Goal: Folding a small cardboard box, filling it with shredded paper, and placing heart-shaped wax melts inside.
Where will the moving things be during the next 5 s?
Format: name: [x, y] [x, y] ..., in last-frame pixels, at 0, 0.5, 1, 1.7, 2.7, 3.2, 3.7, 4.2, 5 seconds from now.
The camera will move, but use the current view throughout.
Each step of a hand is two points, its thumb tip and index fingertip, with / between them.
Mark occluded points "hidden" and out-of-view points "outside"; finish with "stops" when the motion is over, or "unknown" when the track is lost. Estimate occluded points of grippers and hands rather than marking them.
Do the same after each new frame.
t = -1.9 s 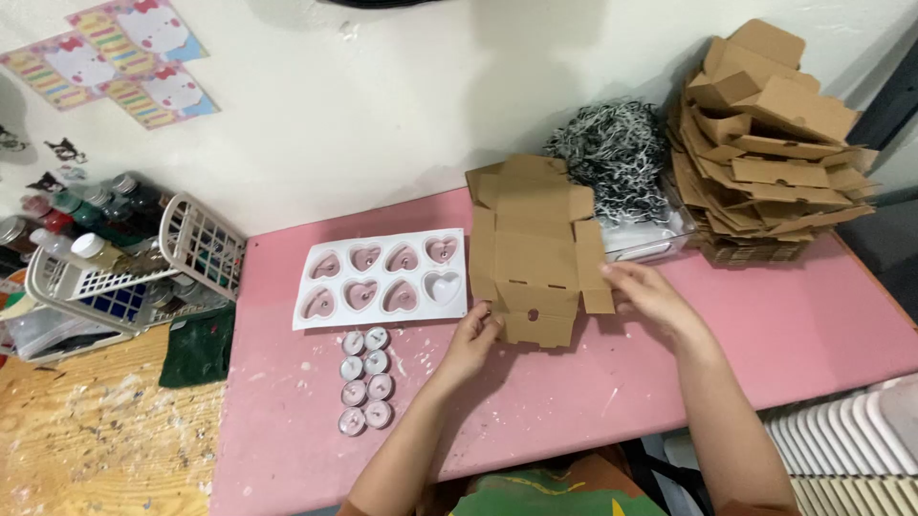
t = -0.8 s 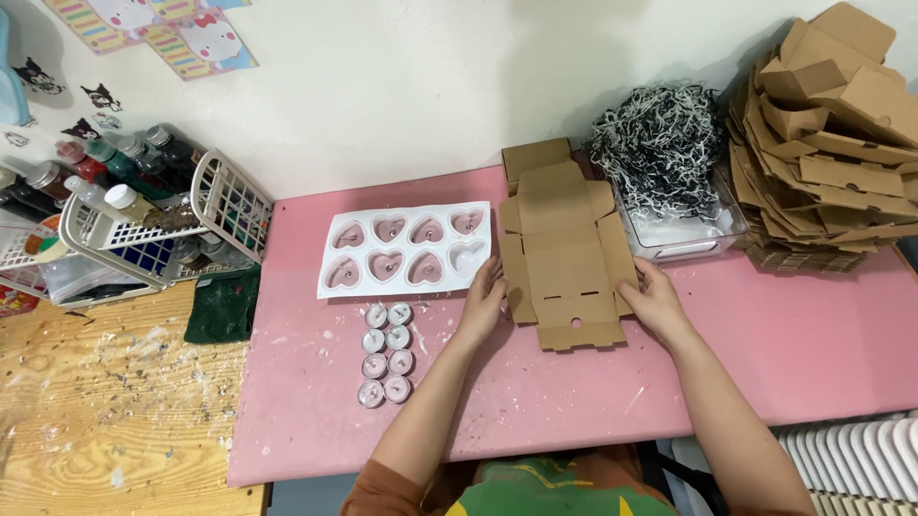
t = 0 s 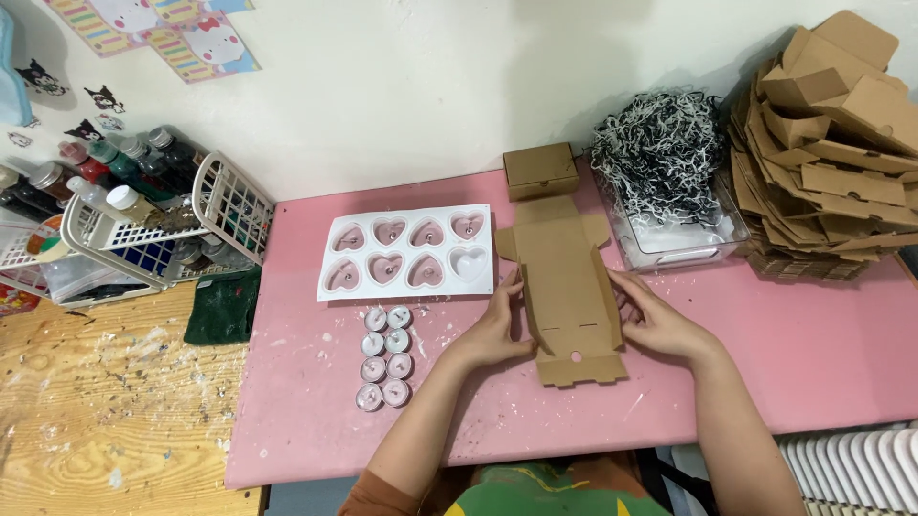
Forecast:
small brown folding cardboard box: [564, 291] [566, 298] [571, 303] [567, 281] [563, 275] [564, 269] [572, 270] stops
left hand: [535, 345]/[519, 279] [541, 346]/[532, 282] [539, 403]/[550, 293] [547, 342]/[543, 280] [543, 331]/[543, 315] [536, 324]/[536, 312] [555, 300]/[556, 283] [617, 216]/[620, 209] [663, 213]/[669, 192]
right hand: [623, 325]/[605, 269] [590, 346]/[597, 275] [590, 347]/[592, 276] [612, 312]/[606, 263] [585, 336]/[585, 298] [593, 326]/[594, 313] [677, 233]/[678, 218] [666, 211]/[675, 194] [694, 204]/[691, 196]

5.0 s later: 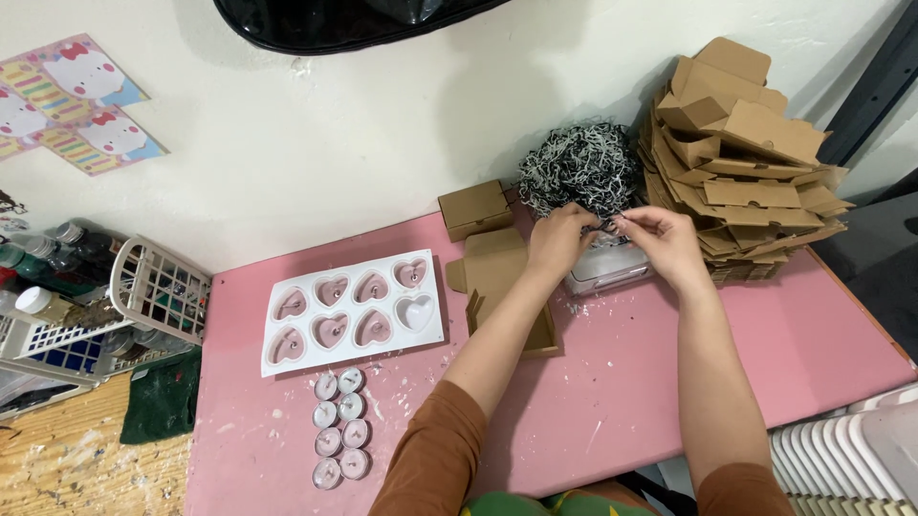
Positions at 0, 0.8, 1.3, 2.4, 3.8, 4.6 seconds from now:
small tuft of dark paper shreds: hidden hidden hidden hidden [628, 229] [711, 174]
left hand: [595, 237]/[597, 217] [569, 217]/[571, 214] [573, 216]/[577, 213] [526, 228]/[534, 216] [580, 220]/[590, 182] [590, 226]/[595, 207]
right hand: [621, 225]/[616, 218] [624, 226]/[629, 212] [605, 235]/[604, 222] [508, 320]/[502, 313] [629, 230]/[624, 222] [734, 173]/[733, 167]

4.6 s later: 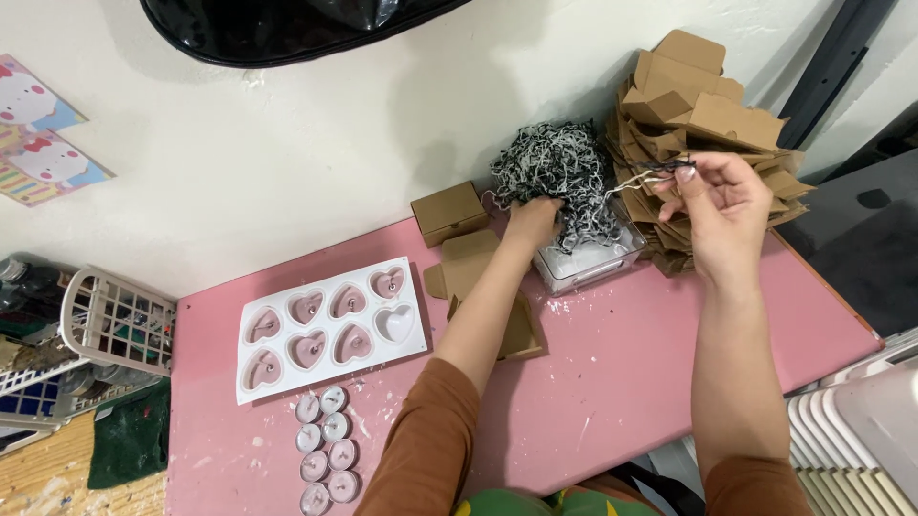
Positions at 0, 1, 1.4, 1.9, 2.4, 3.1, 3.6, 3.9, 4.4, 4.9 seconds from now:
small tuft of dark paper shreds: [660, 171] [463, 342] [463, 342] [463, 342] hidden hidden hidden hidden hidden hidden
small tuft of dark paper shreds: hidden [480, 235] [473, 270] [477, 298] [507, 333] stops
small tuft of dark paper shreds: hidden hidden hidden hidden hidden [577, 202] [629, 167] [585, 227] [559, 239] [558, 268]
left hand: [556, 224]/[560, 205] [470, 219]/[478, 206] [456, 257]/[464, 243] [469, 289]/[474, 281] [506, 304]/[507, 287] [551, 218]/[552, 215] [541, 221]/[538, 217] [508, 219]/[517, 208] [539, 269]/[540, 260] [518, 236]/[531, 227]
right hand: [686, 166]/[684, 161] [606, 214]/[588, 200] [527, 242]/[514, 234] [582, 208]/[562, 192] [557, 221]/[555, 213] [592, 203]/[589, 195] [634, 175]/[631, 167] [592, 232]/[583, 221] [578, 222]/[575, 217] [584, 246]/[578, 232]

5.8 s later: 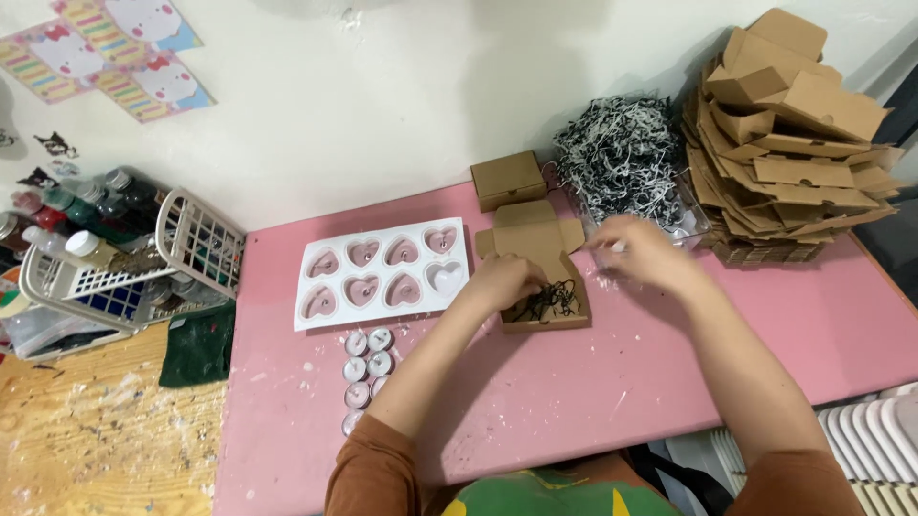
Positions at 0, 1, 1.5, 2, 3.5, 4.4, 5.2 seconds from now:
small tuft of dark paper shreds: hidden hidden hidden hidden hidden [616, 207] [579, 249]
left hand: [535, 290]/[543, 282] [585, 168]/[582, 162] [563, 179]/[567, 161] [604, 192]/[614, 150] [537, 151]/[538, 133] [581, 130]/[586, 130] [549, 228]/[568, 191]
right hand: [595, 257]/[587, 249] [659, 167]/[658, 159] [707, 164]/[708, 156] [706, 166]/[713, 167] [636, 184]/[634, 182] [628, 204]/[625, 199] [598, 248]/[591, 240]

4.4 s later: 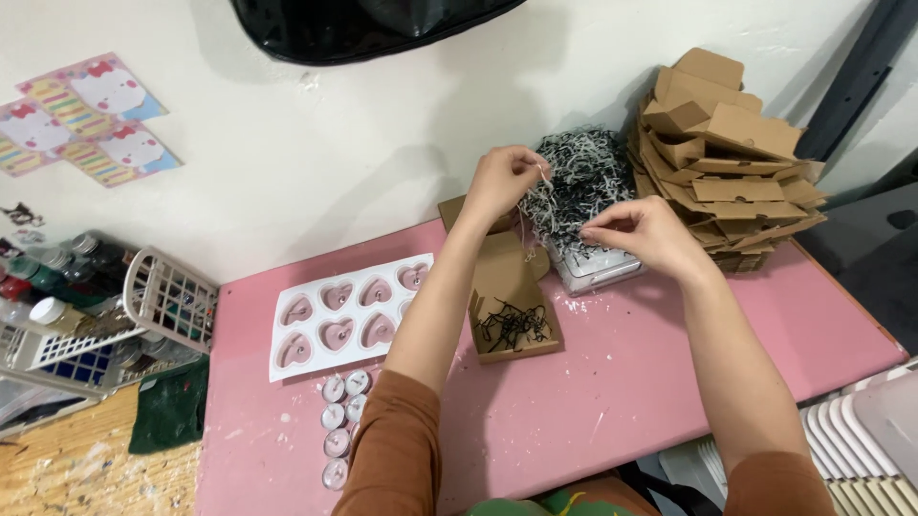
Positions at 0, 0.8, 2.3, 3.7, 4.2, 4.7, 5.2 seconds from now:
small tuft of dark paper shreds: [578, 239] [547, 282] hidden hidden hidden hidden hidden
small tuft of dark paper shreds: hidden hidden hidden hidden hidden [592, 150] [624, 151]
left hand: [540, 170]/[545, 169] [518, 263]/[533, 226] [547, 273]/[537, 269] [578, 226]/[563, 224] [601, 249]/[582, 225] [606, 229]/[576, 222] [585, 257]/[572, 219]
right hand: [589, 236]/[586, 231] [565, 280]/[558, 272] [575, 200]/[574, 167] [610, 197]/[612, 167] [582, 184]/[581, 170] [596, 149]/[595, 145] [633, 137]/[631, 136]

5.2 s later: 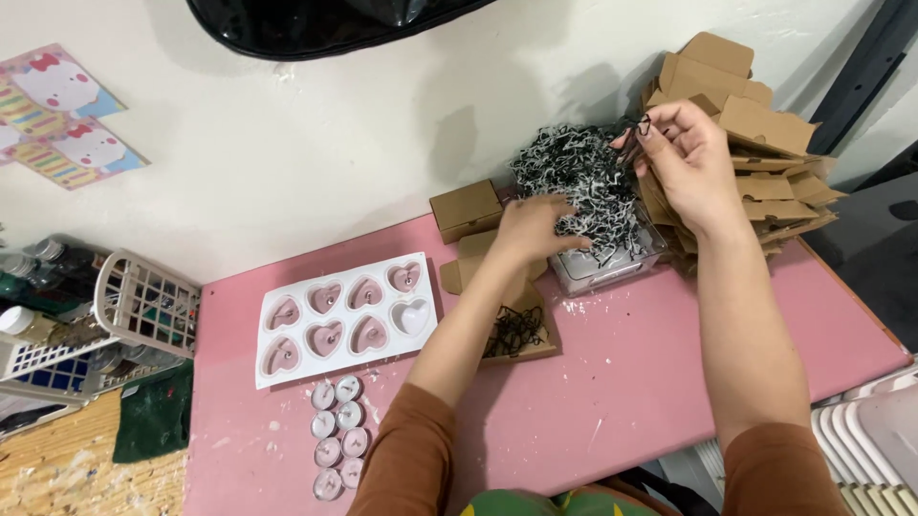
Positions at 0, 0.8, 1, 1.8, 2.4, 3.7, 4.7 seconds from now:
small tuft of dark paper shreds: [631, 140] [603, 238] [549, 273] [515, 327] hidden hidden hidden
small tuft of dark paper shreds: hidden hidden hidden hidden hidden [613, 194] [537, 284]
left hand: [586, 251]/[572, 210] [544, 234]/[556, 200] [507, 306]/[520, 243] [499, 339]/[505, 322] [545, 268]/[545, 242] [613, 217]/[601, 166] [542, 314]/[554, 253]
right hand: [641, 125]/[639, 124] [628, 199]/[625, 198] [563, 258]/[557, 256] [538, 339]/[535, 330] [634, 207]/[624, 191] [616, 193]/[619, 186] [556, 288]/[547, 281]

